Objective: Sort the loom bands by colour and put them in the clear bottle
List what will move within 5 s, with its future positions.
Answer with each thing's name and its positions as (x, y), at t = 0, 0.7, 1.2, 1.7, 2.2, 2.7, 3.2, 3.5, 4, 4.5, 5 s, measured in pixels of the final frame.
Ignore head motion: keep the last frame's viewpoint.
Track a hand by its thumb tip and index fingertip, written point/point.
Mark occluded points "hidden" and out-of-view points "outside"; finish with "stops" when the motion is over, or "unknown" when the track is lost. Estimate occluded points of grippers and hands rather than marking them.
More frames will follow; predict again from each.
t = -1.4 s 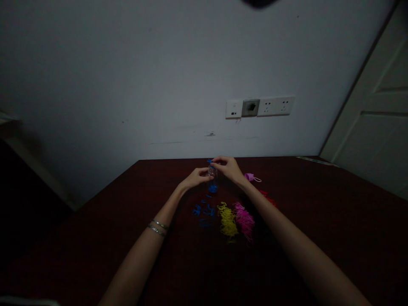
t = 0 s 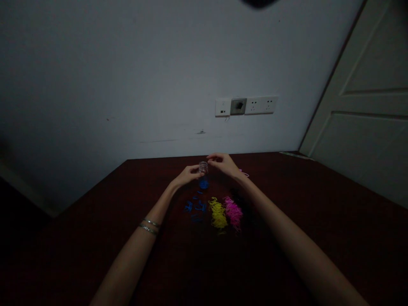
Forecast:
bunch of blue loom bands: (189, 207) (189, 207) (189, 207) (189, 207) (189, 208) (189, 206) (192, 163) (198, 161) (202, 164) stops
left hand: (204, 175)/(207, 169) (204, 176)/(207, 171) (201, 179)/(206, 171) (188, 207)/(193, 199) (189, 211)/(193, 209) (186, 207)/(190, 210) (190, 164)/(193, 164) (197, 162)/(199, 163) (200, 165)/(202, 165) stops
right hand: (208, 163)/(207, 160) (206, 177)/(204, 167) stops

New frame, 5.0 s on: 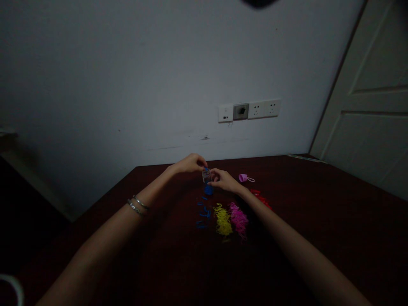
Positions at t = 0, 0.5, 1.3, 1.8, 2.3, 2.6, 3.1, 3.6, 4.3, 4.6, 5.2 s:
small pinch of blue loom bands: (201, 201) (201, 201) (201, 201) (201, 201) (203, 201) (204, 200) (203, 197) (205, 167) hidden hidden hidden
left hand: (204, 170)/(208, 169) (206, 170)/(210, 167) (204, 169)/(210, 168) (191, 183)/(196, 185) (199, 206)/(210, 200) (199, 204)/(207, 203) (200, 198)/(206, 198) (203, 167)/(206, 167) (207, 164)/(208, 163) (207, 174)/(209, 167) (210, 178)/(209, 172)

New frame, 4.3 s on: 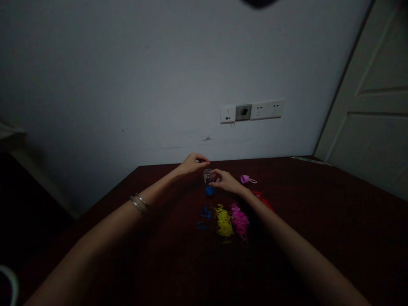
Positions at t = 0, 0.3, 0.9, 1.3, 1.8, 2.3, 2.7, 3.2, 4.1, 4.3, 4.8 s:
bunch of blue loom bands: (205, 218) (205, 218) (205, 218) (205, 218) (203, 219) (202, 223) (201, 224) (205, 209) (207, 166) (205, 167) (207, 171)
left hand: (209, 164)/(210, 164) (209, 174)/(210, 168) (212, 179)/(211, 172) stops
right hand: (211, 185)/(209, 176) (211, 185)/(209, 176) (214, 188)/(211, 177) (211, 210)/(204, 206) (204, 226)/(199, 214) (206, 222)/(202, 224) (207, 223)/(202, 226) (209, 206)/(203, 207) (210, 166)/(207, 167) stops

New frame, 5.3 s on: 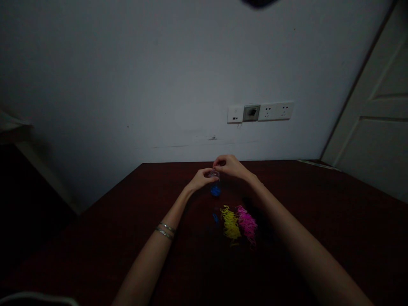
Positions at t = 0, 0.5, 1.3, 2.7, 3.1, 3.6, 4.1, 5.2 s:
small clump of blue loom bands: (215, 218) (215, 218) (215, 218) (220, 168) (216, 169) (215, 171) hidden hidden
left hand: (218, 179)/(218, 173) (218, 181)/(218, 173) (219, 179)/(218, 172) (219, 182)/(219, 173) (219, 183)/(220, 175) (219, 183)/(221, 175) (219, 184)/(221, 176) (208, 189)/(208, 188)
right hand: (216, 168)/(214, 169) (218, 186)/(214, 187) (219, 228)/(213, 219) (221, 168)/(219, 167) (217, 168)/(215, 168) (215, 171)/(213, 171) (215, 172)/(213, 172) (245, 177)/(243, 178)

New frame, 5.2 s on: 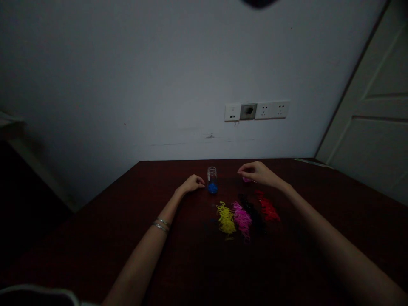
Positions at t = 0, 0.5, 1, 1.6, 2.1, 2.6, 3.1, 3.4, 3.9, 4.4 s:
left hand: (204, 187)/(205, 185) (201, 178)/(201, 179) (209, 163)/(210, 163) (213, 167)/(212, 166) (213, 166)/(214, 167) (195, 169)/(196, 172) (188, 180)/(189, 183) stops
right hand: (241, 174)/(238, 175) (246, 169)/(244, 171) (246, 167)/(244, 169) (240, 173)/(237, 174) (237, 177)/(232, 178) (216, 215)/(210, 210) (215, 224)/(208, 222) (213, 214)/(206, 213) (213, 163)/(211, 162) (212, 165)/(210, 166)

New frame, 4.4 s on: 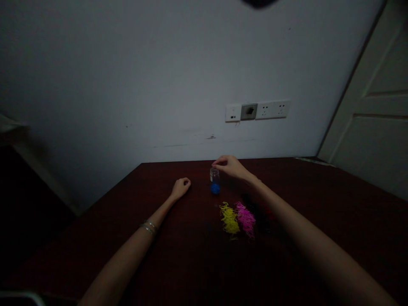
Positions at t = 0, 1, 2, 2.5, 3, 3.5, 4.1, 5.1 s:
clear plastic bottle: (215, 181) (215, 181) (215, 181) (215, 181) (215, 181) (215, 181) (229, 178) (230, 180)
left hand: (190, 183)/(191, 184) (190, 183)/(192, 184) (190, 184)/(192, 185) (202, 185)/(200, 177) (219, 188)/(212, 177) (221, 188)/(216, 183) (234, 185)/(229, 179) (225, 196)/(222, 193)
right hand: (215, 166)/(213, 166) (211, 227)/(209, 229) (215, 168)/(213, 169) (235, 172)/(233, 171) (251, 184)/(248, 184) (249, 190)/(244, 190) (253, 188)/(247, 188) (254, 188)/(249, 186)

